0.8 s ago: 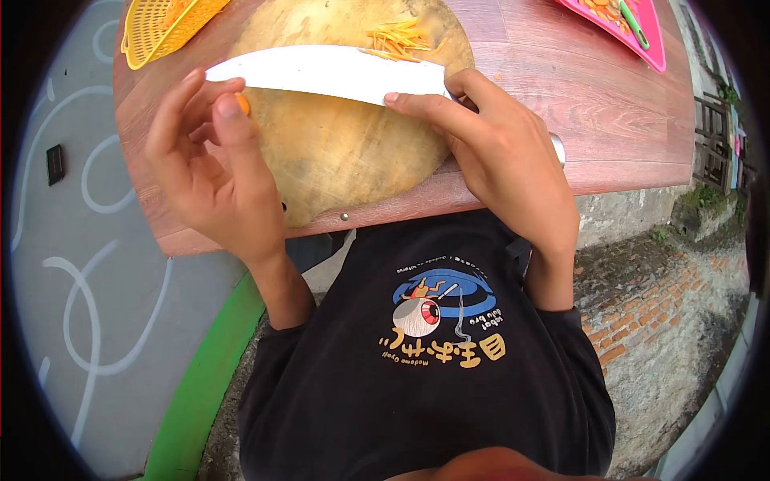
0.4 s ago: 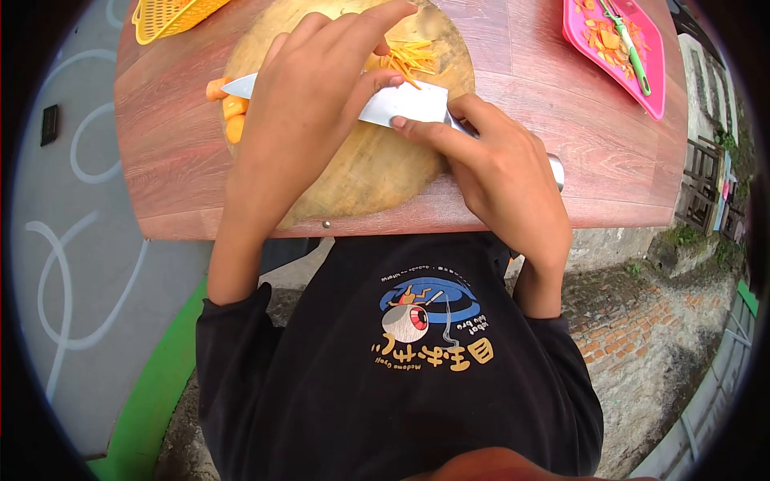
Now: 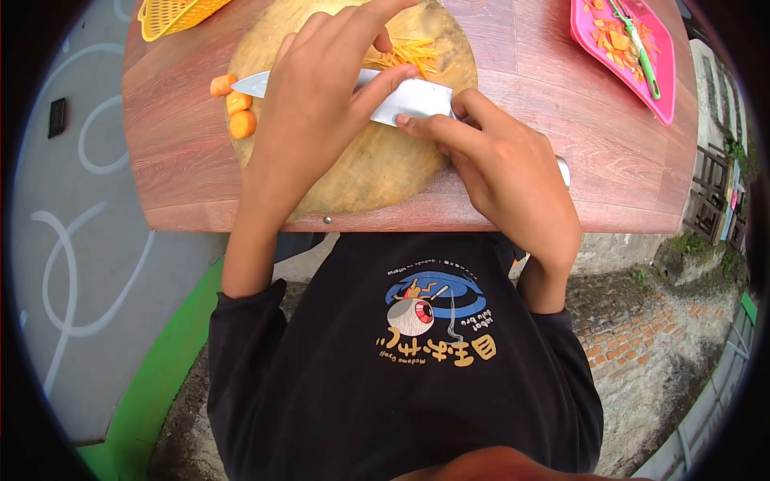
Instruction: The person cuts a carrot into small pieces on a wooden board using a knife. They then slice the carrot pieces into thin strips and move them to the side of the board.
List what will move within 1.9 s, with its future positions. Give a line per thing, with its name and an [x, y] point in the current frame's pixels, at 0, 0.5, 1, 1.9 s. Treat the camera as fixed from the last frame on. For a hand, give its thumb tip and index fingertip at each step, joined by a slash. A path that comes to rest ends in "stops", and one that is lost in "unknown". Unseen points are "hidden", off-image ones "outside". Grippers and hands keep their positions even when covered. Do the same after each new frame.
large steel kitchen knife: [395, 101] [387, 105] [389, 102] [536, 214]
left hand: [409, 72]/[419, 3] [355, 50]/outside [254, 78]/[234, 48] [531, 39]/outside
right hand: [459, 153]/[417, 128] [460, 153]/[418, 131] [455, 152]/[419, 130] [519, 237]/[518, 225]

